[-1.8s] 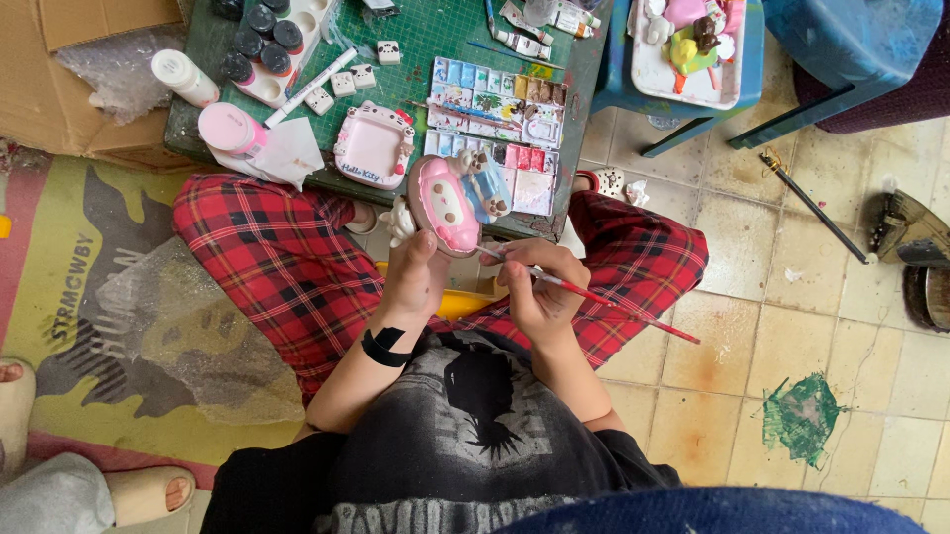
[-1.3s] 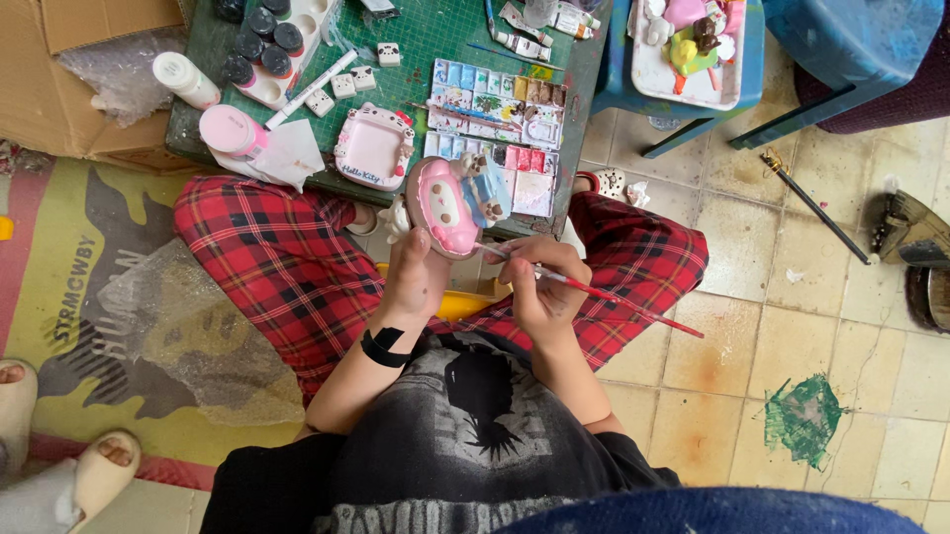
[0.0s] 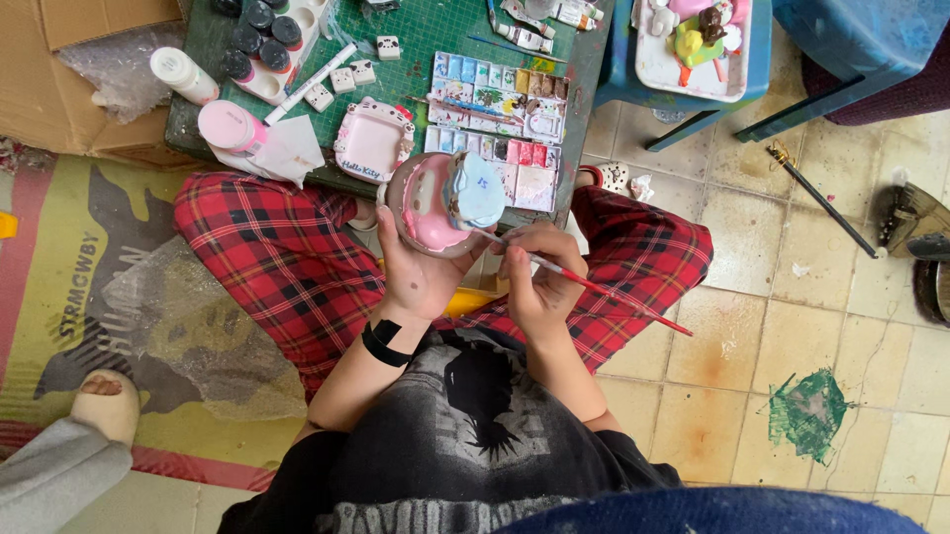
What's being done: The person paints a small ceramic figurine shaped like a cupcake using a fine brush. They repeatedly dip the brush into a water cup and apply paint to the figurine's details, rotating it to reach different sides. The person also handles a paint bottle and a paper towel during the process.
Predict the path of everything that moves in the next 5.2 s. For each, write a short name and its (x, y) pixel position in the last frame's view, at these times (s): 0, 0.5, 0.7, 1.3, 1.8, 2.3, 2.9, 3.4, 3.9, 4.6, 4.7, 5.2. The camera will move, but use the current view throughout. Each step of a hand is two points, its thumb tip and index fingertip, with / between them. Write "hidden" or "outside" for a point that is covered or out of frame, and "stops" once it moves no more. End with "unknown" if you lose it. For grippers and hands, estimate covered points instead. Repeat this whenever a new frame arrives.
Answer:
ceramic cupcake figurine: (444, 200) (448, 203) (447, 204) (448, 203) (449, 206) (457, 206) (458, 204) (436, 203) (439, 203) (457, 234) (458, 236) (464, 238)
red paintbrush: (582, 280) (569, 286) (581, 277) (582, 282) (579, 259) (584, 272) (611, 258) (653, 254) (637, 246) (618, 255) (612, 255) (633, 238)
left hand: (370, 209)/(453, 177) (375, 209)/(451, 169) (376, 208)/(448, 166) (373, 202)/(452, 166) (375, 206)/(459, 171) (386, 202)/(467, 171) (408, 224)/(455, 173) (430, 247)/(433, 146) (430, 243)/(448, 155) (443, 266)/(483, 190) stops
right hand: (512, 247)/(519, 244) (500, 255)/(518, 246) (512, 244)/(532, 239) (510, 254)/(529, 250) (516, 248)/(533, 243) (510, 252)/(527, 246) (545, 239)/(562, 236) (599, 236)/(612, 233) (587, 212)/(595, 207) (513, 236)/(525, 237) (506, 237)/(520, 240) (539, 216)/(545, 225)

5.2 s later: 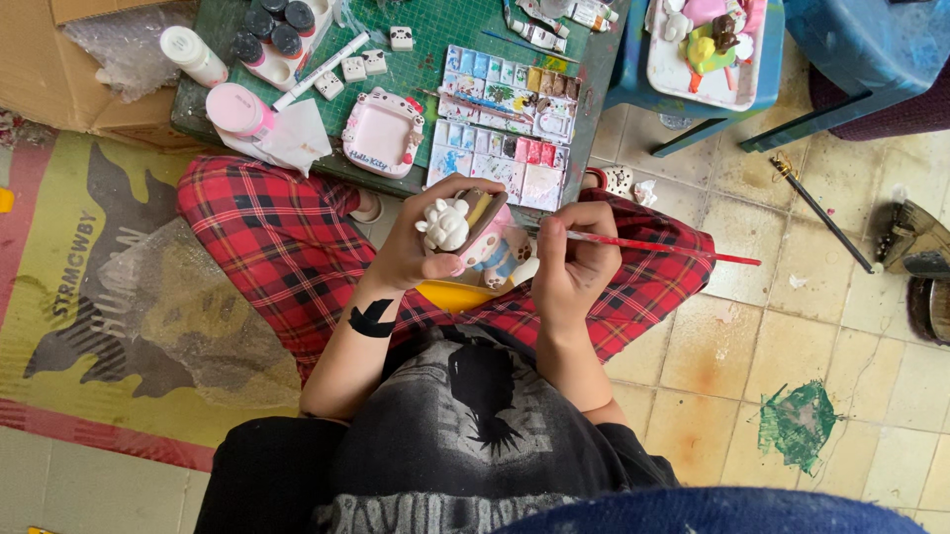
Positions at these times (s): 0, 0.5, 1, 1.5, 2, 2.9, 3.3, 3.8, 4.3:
ceramic cupcake figurine: (473, 236) (469, 238) (471, 245) (470, 253) (468, 253) (449, 216) (443, 218) (454, 219) (462, 196)
red paintbrush: (641, 245) (643, 234) (633, 218) (641, 231) (636, 225) (670, 234) (648, 259) (640, 256) (660, 242)
left hand: (457, 264)/(494, 192) (454, 268)/(493, 193) (454, 280)/(495, 202) (453, 289)/(493, 207) (452, 288)/(491, 206) (377, 216)/(466, 174) (373, 193)/(487, 189) (378, 196)/(500, 197) (399, 207)/(464, 160)
right hand: (549, 218)/(555, 227) (555, 213)/(560, 221) (558, 206)/(561, 219) (557, 213)/(560, 226) (559, 212)/(563, 224) (642, 215)/(629, 222) (579, 253)/(573, 249) (564, 243)/(565, 247) (616, 219)/(607, 233)

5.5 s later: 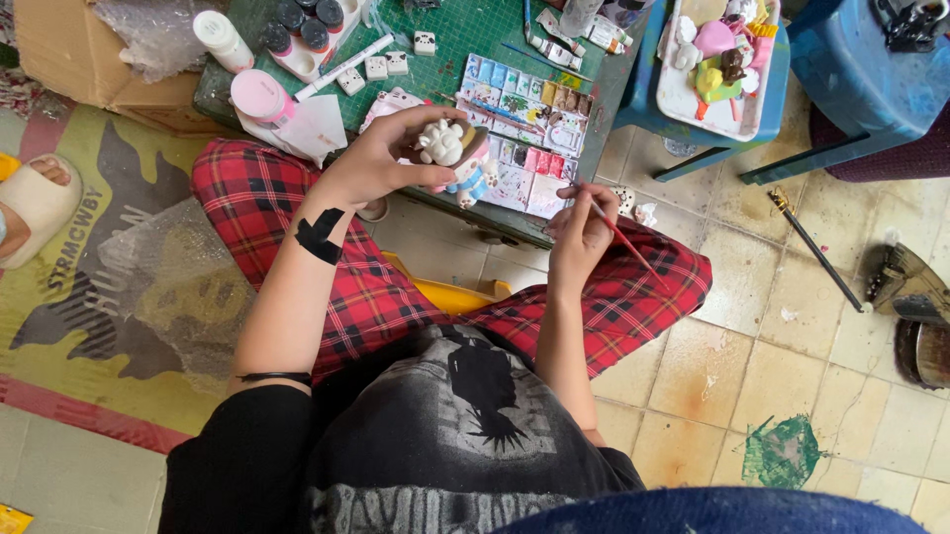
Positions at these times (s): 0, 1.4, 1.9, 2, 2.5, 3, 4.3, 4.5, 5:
ceramic cupcake figurine: (456, 157) (406, 93) (382, 98) (375, 98) (356, 106) (322, 111) (332, 97) (341, 87) (344, 83)
red paintbrush: (616, 231) (647, 202) (650, 217) (648, 217) (645, 211) outside outside outside outside
left hand: (448, 180)/(461, 125) (410, 124)/(417, 91) (394, 148)/(381, 78) (392, 153)/(374, 74) (366, 156)/(345, 89) (298, 157)/(328, 126) (377, 167)/(337, 101) (387, 162)/(348, 93) (389, 169)/(364, 85)
right hand: (589, 195)/(586, 192) (616, 181)/(619, 183) (636, 203)/(632, 198) (638, 202)/(629, 197) (626, 198)/(624, 200) outside outside stops

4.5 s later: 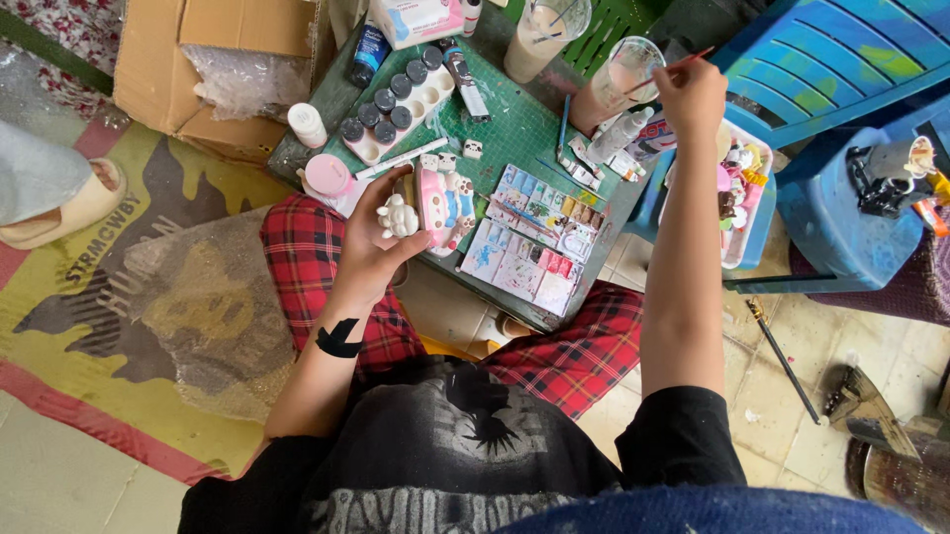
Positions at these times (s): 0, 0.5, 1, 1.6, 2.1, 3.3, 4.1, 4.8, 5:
ceramic cupcake figurine: (426, 208) (435, 217) (439, 212) (453, 219) (492, 183) (526, 139) stops
red paintbrush: (668, 70) (669, 79) (671, 62) (678, 106) (663, 118) (660, 148) (658, 108) (656, 76) (649, 84)
left hand: (429, 238)/(405, 171) (433, 249)/(423, 171) (438, 246)/(426, 165) (439, 240)/(431, 172) (487, 214)/(479, 153) (510, 174)/(522, 97) (414, 240)/(409, 216) (347, 207)/(315, 165) (345, 206)/(315, 165)
right hand: (661, 62)/(672, 66) (657, 65)/(669, 67) (659, 61)/(671, 63) (662, 83)/(676, 86) (656, 121)/(661, 119) (648, 124)/(657, 134) unknown

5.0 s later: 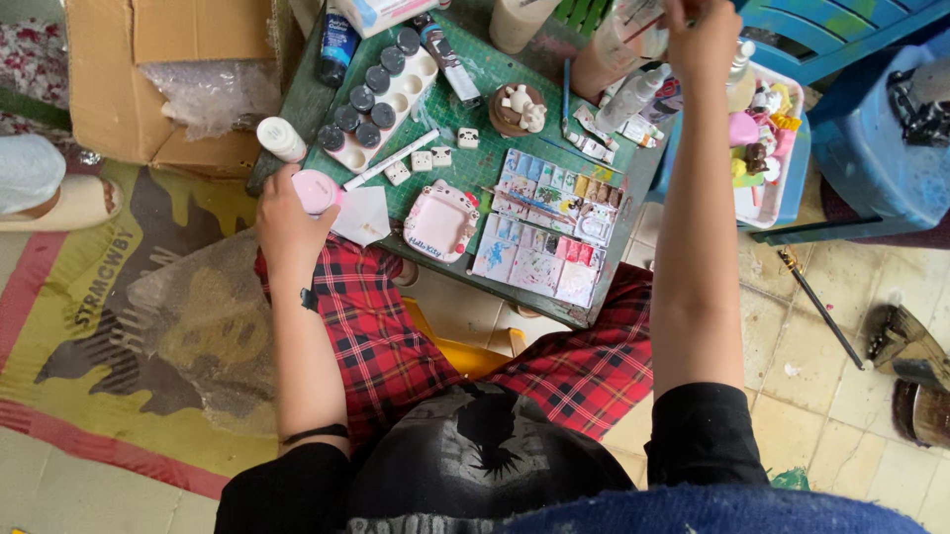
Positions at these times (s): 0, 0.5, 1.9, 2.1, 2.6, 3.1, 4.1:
white paint bottle: (282, 139) (282, 139) (506, 316) (508, 306) (515, 321) (563, 289) (568, 308)
white bottle cap: (273, 132) (273, 132) (496, 309) (499, 297) (503, 315) (444, 218) (461, 151)
pink-lidded jar: (315, 193) (327, 178) (309, 174) stops
left hand: (336, 205)/(297, 166) (341, 198)/(305, 154) (510, 313)/(493, 287) (508, 296)/(483, 294) (509, 329)/(499, 294) (454, 223)/(440, 236) (463, 165)/(445, 134)
right hand: outside (596, 113)/(629, 85) (484, 326)/(493, 296) (486, 311)/(505, 291) (494, 334)/(500, 300) (537, 283)/(558, 273) (534, 301)/(550, 293)

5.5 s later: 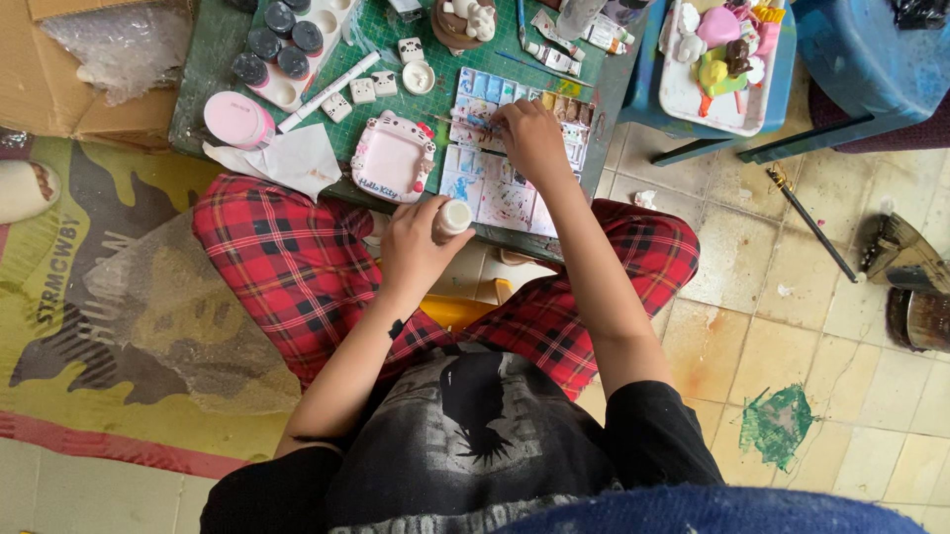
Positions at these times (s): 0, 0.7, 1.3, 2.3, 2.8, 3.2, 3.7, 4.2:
white paint bottle: (451, 221) (452, 201) hidden hidden (455, 195) stops
blue paintbrush: (490, 131) (598, 101) (623, 182) (613, 230) (611, 222) (613, 207) (601, 203) (543, 216)
white paper towel: (289, 162) (289, 162) (289, 162) (289, 162) (289, 162) (289, 162) (306, 143) (251, 153)
left hand: (470, 232)/(446, 202) (467, 213)/(447, 176) (511, 190)/(508, 167) (539, 194)/(530, 165) (428, 172)/(422, 163) (358, 205)/(389, 217) (320, 159)/(297, 142) (292, 144)/(294, 132)
right hand: (503, 128)/(498, 118) (585, 108)/(587, 99) (614, 184)/(619, 174) (591, 226)/(608, 222) (595, 217)/(609, 211) (605, 204)/(616, 197) (602, 201)/(609, 192) (556, 214)/(553, 208)

